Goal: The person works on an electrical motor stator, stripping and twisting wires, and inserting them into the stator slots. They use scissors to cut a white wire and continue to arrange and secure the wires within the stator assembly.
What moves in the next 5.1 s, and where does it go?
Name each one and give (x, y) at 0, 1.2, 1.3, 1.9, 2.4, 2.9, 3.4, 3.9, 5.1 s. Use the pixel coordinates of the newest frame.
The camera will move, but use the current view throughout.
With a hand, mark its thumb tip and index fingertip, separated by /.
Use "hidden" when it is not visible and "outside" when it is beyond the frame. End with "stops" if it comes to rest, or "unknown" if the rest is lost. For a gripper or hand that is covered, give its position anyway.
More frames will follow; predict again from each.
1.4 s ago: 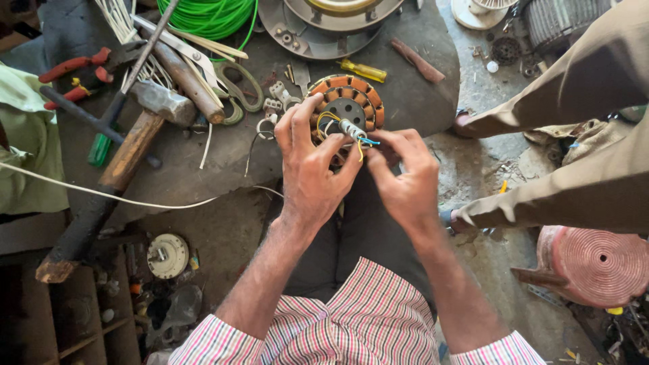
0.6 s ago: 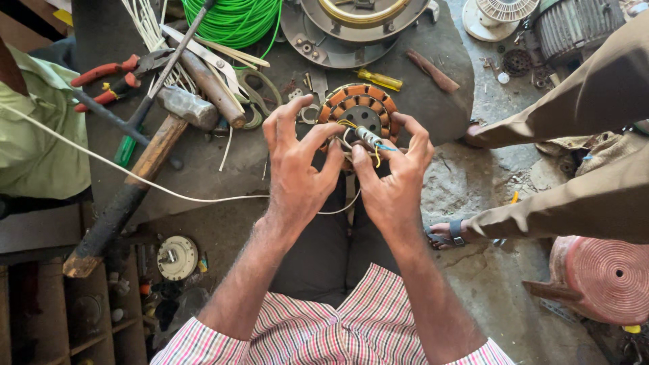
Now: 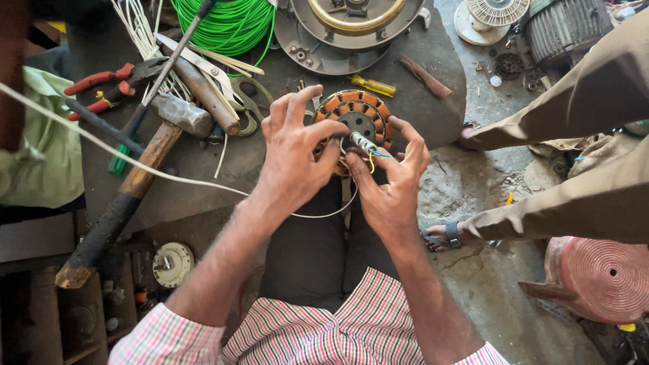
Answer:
long white wire: (208, 184) (176, 209) (177, 209) (179, 213) (184, 209) (180, 221) (182, 239) (191, 233) (151, 259)
left hand: (336, 150)/(344, 132) (338, 144)/(342, 131) (339, 145)/(343, 131) (335, 154)/(332, 134) (373, 169)/(364, 154) (369, 161)/(361, 150) (367, 160)/(359, 149) (365, 160)/(357, 148) (347, 143)/(356, 133)
right hand: (347, 162)/(357, 152) (348, 158)/(359, 149) (352, 158)/(363, 152) (387, 163)/(397, 151) (382, 164)/(393, 153) (383, 162)/(387, 146) (390, 162)/(393, 142) (379, 165)/(385, 149) (356, 161)/(363, 152)

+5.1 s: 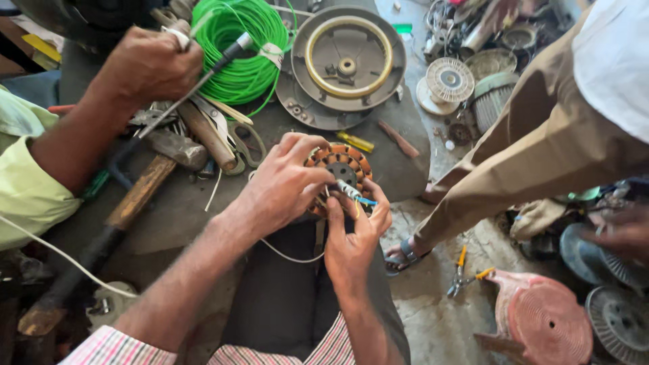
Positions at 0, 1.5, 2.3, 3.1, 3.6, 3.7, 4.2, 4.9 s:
copper-wound motor stator with lead wires: (338, 176) (334, 173) (335, 170) (331, 159) (313, 171) (319, 172) (320, 180) (337, 165)
long white wire: (117, 290) (169, 254) (168, 252) hidden hidden hidden hidden (282, 247)
left hand: (323, 187)/(331, 179) (345, 203)/(336, 193) (345, 200)/(336, 191) (320, 173)/(321, 154) (298, 181)/(303, 168) (297, 185)/(304, 173) (301, 192)/(305, 179) (312, 187)/(312, 162)
right hand: (329, 203)/(335, 196) (355, 204)/(361, 189) (360, 206)/(363, 190) (436, 170)/(446, 150) outside outside outside (332, 193)/(349, 174)

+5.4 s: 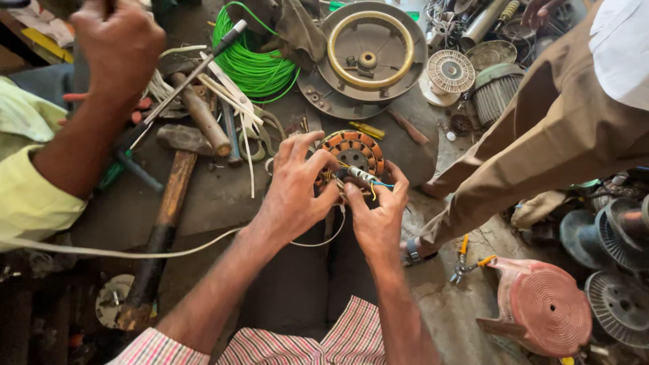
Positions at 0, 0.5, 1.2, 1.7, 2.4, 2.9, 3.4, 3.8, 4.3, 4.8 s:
copper-wound motor stator with lead wires: (349, 164) (354, 175) (353, 179) (353, 177) (351, 177) (355, 175) stops
long white wire: (182, 253) (200, 263) (196, 266) (199, 260) (194, 263) (178, 264) (186, 254) (177, 243) (172, 237) (174, 225)
left hand: (332, 185)/(333, 166) (339, 195)/(341, 182) (333, 195)/(341, 184) (368, 210)/(357, 196) (361, 205)/(352, 196) (365, 209)/(352, 196) (341, 196)/(346, 184) (340, 192)/(349, 182) (340, 190)/(348, 183) (330, 194)/(347, 185)
right hand: (349, 189)/(359, 180) (348, 202)/(358, 191) (365, 205)/(375, 193) (372, 209)/(379, 199) (381, 210)/(385, 196) (373, 211)/(379, 197) (347, 202)/(353, 191) (348, 199)/(355, 191) (347, 200)/(355, 190) (351, 201)/(363, 190)

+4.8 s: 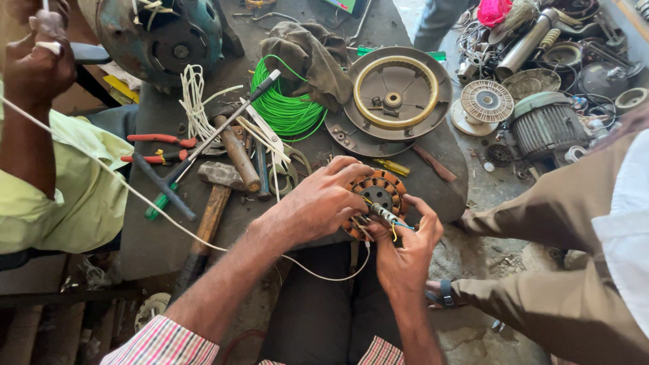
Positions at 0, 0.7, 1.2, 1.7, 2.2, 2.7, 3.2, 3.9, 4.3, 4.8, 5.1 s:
long white wire: (203, 241) (233, 241) (226, 242) (228, 245) (219, 257) (210, 257) (205, 253) (222, 257) (216, 262) stops
left hand: (346, 218)/(363, 209) (378, 226)/(369, 207) (374, 220)/(364, 213) (372, 221)/(364, 212) (357, 218)/(358, 203) (352, 214)/(362, 206) (347, 211)/(359, 204) (357, 220)/(362, 210) (358, 222)/(361, 208) (359, 227)/(358, 213) (360, 219)/(360, 207)
right hand: (368, 226)/(380, 214) (395, 223)/(404, 214) (385, 224)/(392, 212) (391, 228)/(397, 216) (376, 227)/(382, 213) (368, 221)/(375, 211) (369, 217)/(381, 212) (378, 230)/(393, 220) (389, 222)/(398, 215) (389, 224)/(393, 211) (380, 226)/(388, 217)

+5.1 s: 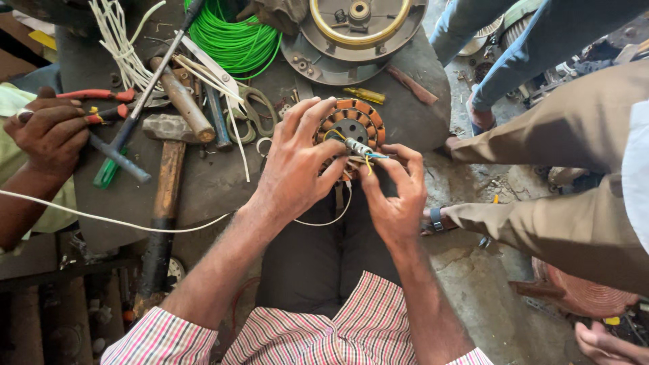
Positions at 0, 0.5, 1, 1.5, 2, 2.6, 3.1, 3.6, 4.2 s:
copper-wound motor stator with lead wires: (348, 137) (351, 134) (350, 135) (349, 135) (347, 131) (343, 120) (296, 117) (313, 132) (338, 123)
long white wire: (182, 232) (185, 228) (179, 239) (177, 239) (181, 238) (169, 239) hidden hidden (190, 224)
left hand: (343, 162)/(341, 149) (342, 164)/(333, 143) (336, 160)/(332, 145) (332, 158)/(334, 145) (338, 159)/(334, 139) (363, 152)/(367, 125) (351, 114)/(361, 86) (375, 111)/(385, 85) (298, 202)/(268, 166)
right hand: (365, 168)/(373, 156) (356, 161)/(364, 153) (351, 158)/(366, 149) (348, 162)/(361, 153) (349, 164)/(367, 145) (374, 151)/(378, 137) (389, 109)/(392, 103) (407, 82)/(412, 75) (479, 180)/(485, 169)

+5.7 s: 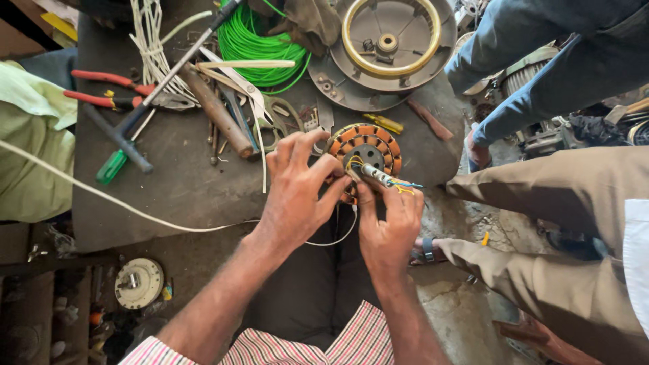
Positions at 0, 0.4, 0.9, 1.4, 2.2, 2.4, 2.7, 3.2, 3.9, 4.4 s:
left hand: (346, 182)/(340, 168) (347, 187)/(340, 173) (351, 185)/(340, 175) (349, 183)/(337, 168) (350, 188)/(346, 174) (350, 192)/(348, 175) (346, 189)/(348, 174) (348, 193)/(352, 176) (354, 196)/(355, 177) (350, 190)/(353, 175)

